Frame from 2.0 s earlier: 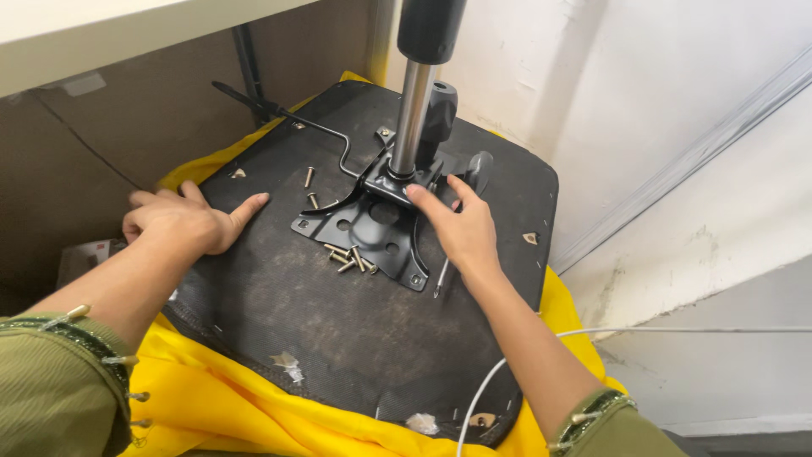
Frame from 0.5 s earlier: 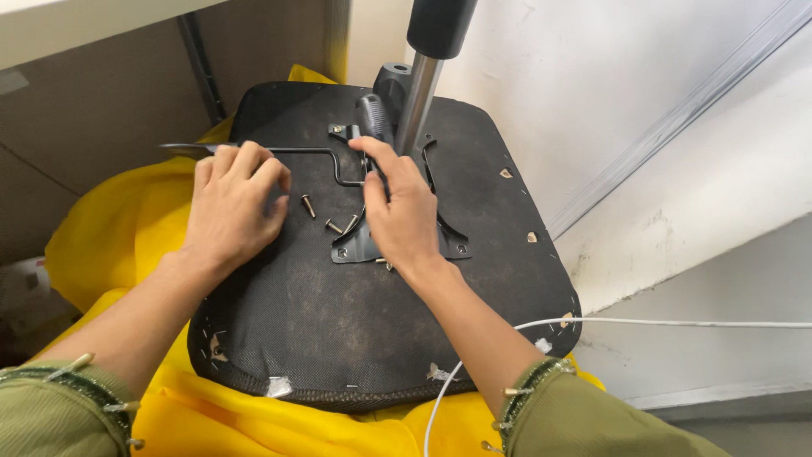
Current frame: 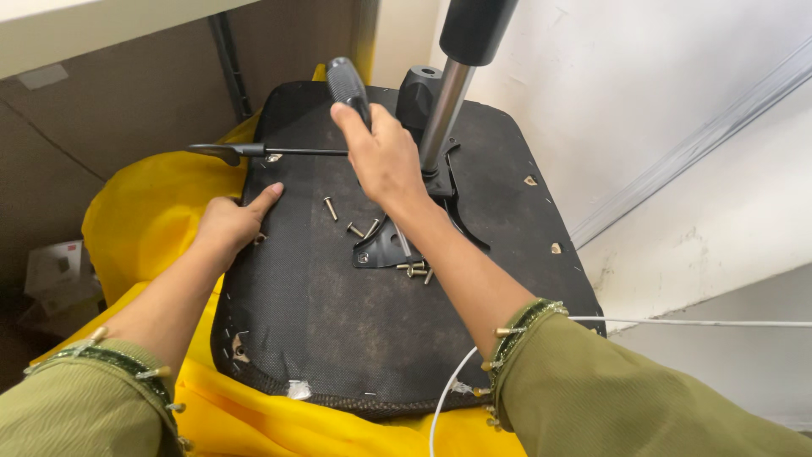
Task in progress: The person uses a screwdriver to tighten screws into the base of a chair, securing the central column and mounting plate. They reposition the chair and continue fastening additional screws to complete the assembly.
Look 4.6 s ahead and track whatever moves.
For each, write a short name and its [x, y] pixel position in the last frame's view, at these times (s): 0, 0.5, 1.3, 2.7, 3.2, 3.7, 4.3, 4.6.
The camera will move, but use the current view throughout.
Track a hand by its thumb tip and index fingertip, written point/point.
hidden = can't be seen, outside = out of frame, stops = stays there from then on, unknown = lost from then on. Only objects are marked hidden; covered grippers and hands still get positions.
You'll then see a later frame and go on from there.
black-handled screwdriver: [359, 121] [365, 73] [297, 69] [273, 59] [254, 70] [245, 56] [258, 52] [258, 49]
black office chair seat with metal column: [403, 236] [413, 235] [388, 228] stops
left hand: [281, 190]/[250, 229] [274, 201]/[233, 223] [221, 167]/[209, 157] [196, 156]/[195, 164] [215, 163]/[203, 157] [265, 152]/[248, 148] [265, 127]/[256, 152] [265, 132]/[255, 155]
right hand: [341, 109]/[353, 139] [340, 61]/[372, 70] [273, 82]/[303, 57] [254, 80]/[275, 50] [246, 101]/[274, 33] [253, 89]/outside [231, 74]/outside [249, 75]/outside

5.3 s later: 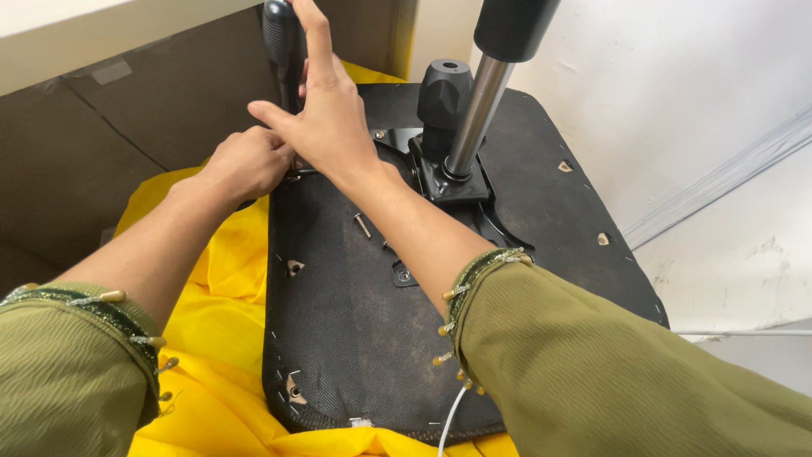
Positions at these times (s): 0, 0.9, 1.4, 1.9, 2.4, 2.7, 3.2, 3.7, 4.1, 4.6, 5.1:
black-handled screwdriver: [287, 66] [284, 78] [277, 74] [288, 77] [296, 69] [298, 66] [303, 64] [311, 67] [310, 74] [307, 72] [323, 76]
left hand: [295, 147]/[289, 159] [300, 139]/[295, 159] [293, 137]/[300, 159] [307, 138]/[305, 158] [312, 147]/[306, 164] [307, 150]/[306, 169] [310, 137]/[303, 170] [312, 142]/[305, 168] [310, 149]/[302, 159] [304, 139]/[306, 147] [310, 152]/[304, 161]
right hand: [257, 109]/[303, 3] [277, 98]/[294, 29] [261, 80]/[285, 46] [267, 83]/[295, 45] [273, 64]/[290, 9] [266, 75]/outside [288, 77]/outside [294, 79]/outside [284, 91]/[311, 30] [286, 88]/[298, 67] [304, 107]/[316, 68]

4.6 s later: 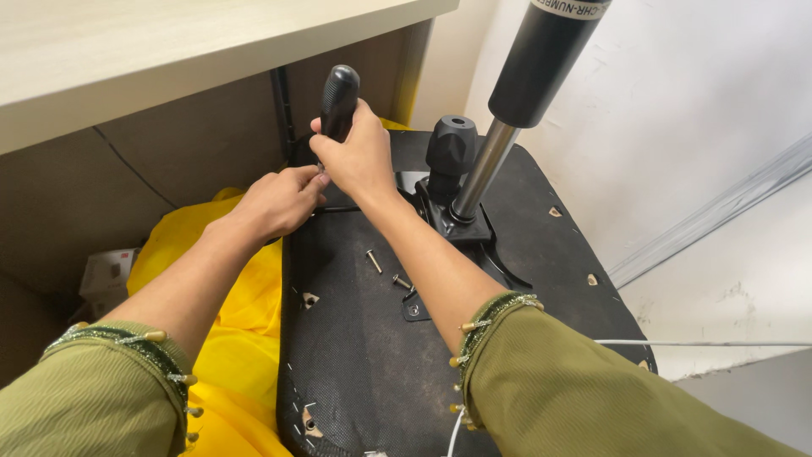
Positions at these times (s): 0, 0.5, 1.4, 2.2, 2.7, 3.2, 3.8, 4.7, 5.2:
black-handled screwdriver: [335, 121] [348, 124] [341, 124] [336, 123] [338, 120] [334, 116] [341, 127] [313, 117] [322, 116]
left hand: [325, 177]/[323, 184] [329, 189]/[320, 196] [331, 187]/[318, 201] [332, 183]/[322, 194] [329, 176]/[322, 190] [326, 179]/[319, 196] [331, 191]/[309, 200] [325, 180]/[319, 201] [324, 186]/[319, 201]
right hand: [316, 134]/[327, 116] [329, 150]/[342, 117] [323, 153]/[336, 116] [313, 149]/[341, 128] [322, 147]/[335, 111] [317, 141]/[338, 109] [313, 143]/[334, 112] [296, 143]/[326, 97] [297, 130]/[325, 101]

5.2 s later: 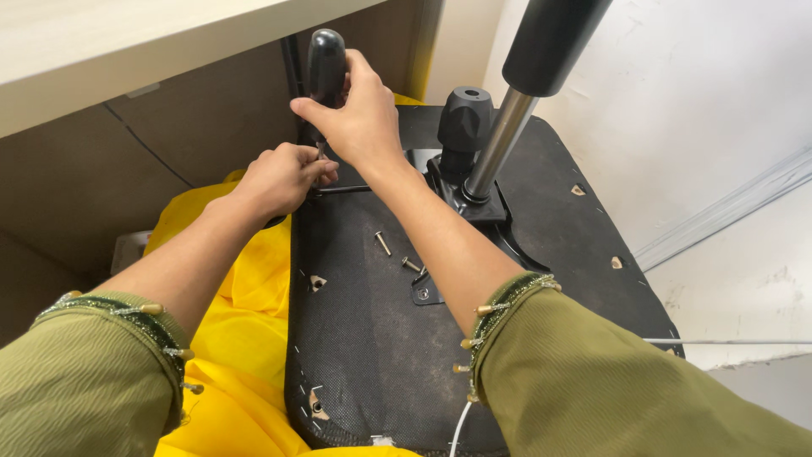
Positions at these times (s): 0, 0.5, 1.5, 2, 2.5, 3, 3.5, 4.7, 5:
black-handled screwdriver: [324, 89] [325, 91] [333, 88] [338, 87] [350, 97] [335, 91] [334, 90] [330, 91] [346, 88]
right hand: [297, 104]/[327, 72] [301, 121]/[337, 81] [292, 109]/[336, 90] [313, 99]/[339, 92] [313, 109]/[348, 95] [298, 104]/[340, 69] [299, 97]/[337, 80] [308, 117]/[339, 82] [322, 100]/[351, 75]

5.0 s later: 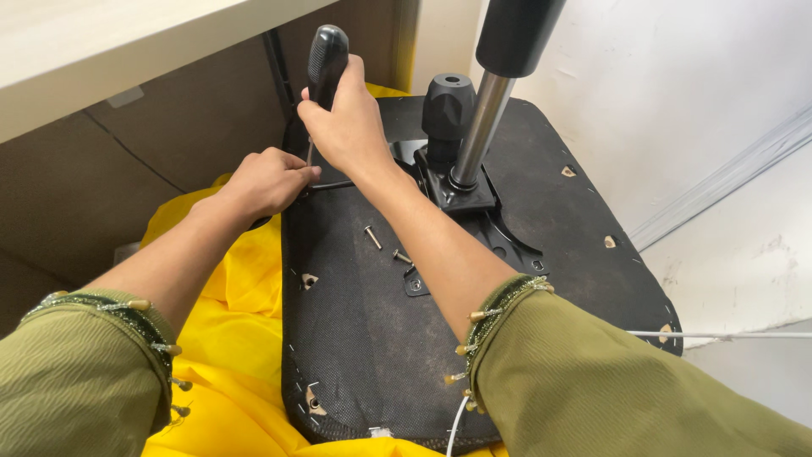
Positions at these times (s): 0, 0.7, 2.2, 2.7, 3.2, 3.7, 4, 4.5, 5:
black-handled screwdriver: [322, 84] [287, 78] [316, 84] [313, 80] [307, 86] [289, 80] [299, 90] [310, 82] [297, 81]
left hand: [315, 173]/[308, 180] [314, 170]/[299, 190] [318, 170]/[308, 182] [322, 169]/[298, 190] [319, 169]/[307, 176] [320, 167]/[297, 189] [322, 173]/[298, 193] [318, 172]/[305, 187] [313, 174]/[289, 188]
right hand: [298, 98]/[327, 70] [260, 107]/[296, 77] [275, 82]/[328, 65] [282, 89]/[325, 58] [269, 95]/[308, 54] [272, 93]/[275, 69] [265, 98]/[290, 91] [289, 88]/[316, 59] [270, 95]/[303, 55]

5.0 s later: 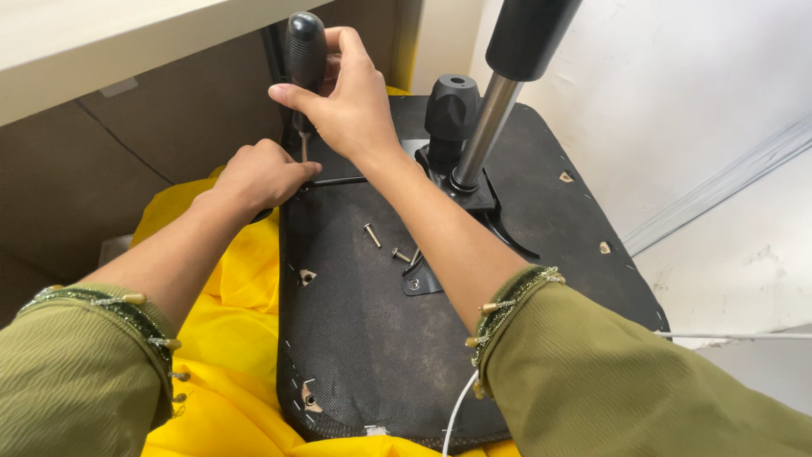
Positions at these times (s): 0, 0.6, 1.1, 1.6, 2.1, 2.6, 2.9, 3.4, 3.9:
black-handled screwdriver: [304, 76] [309, 69] [288, 68] [325, 77] [323, 76] [336, 78] [326, 73] [313, 67] [313, 67]
right hand: [276, 89]/[312, 50] [282, 68]/[312, 42] [256, 72]/[291, 52] [295, 86]/[324, 66] [300, 90]/[324, 60] [308, 96]/[345, 56] [308, 99]/[330, 58] [303, 99]/[319, 55] [298, 96]/[314, 53]

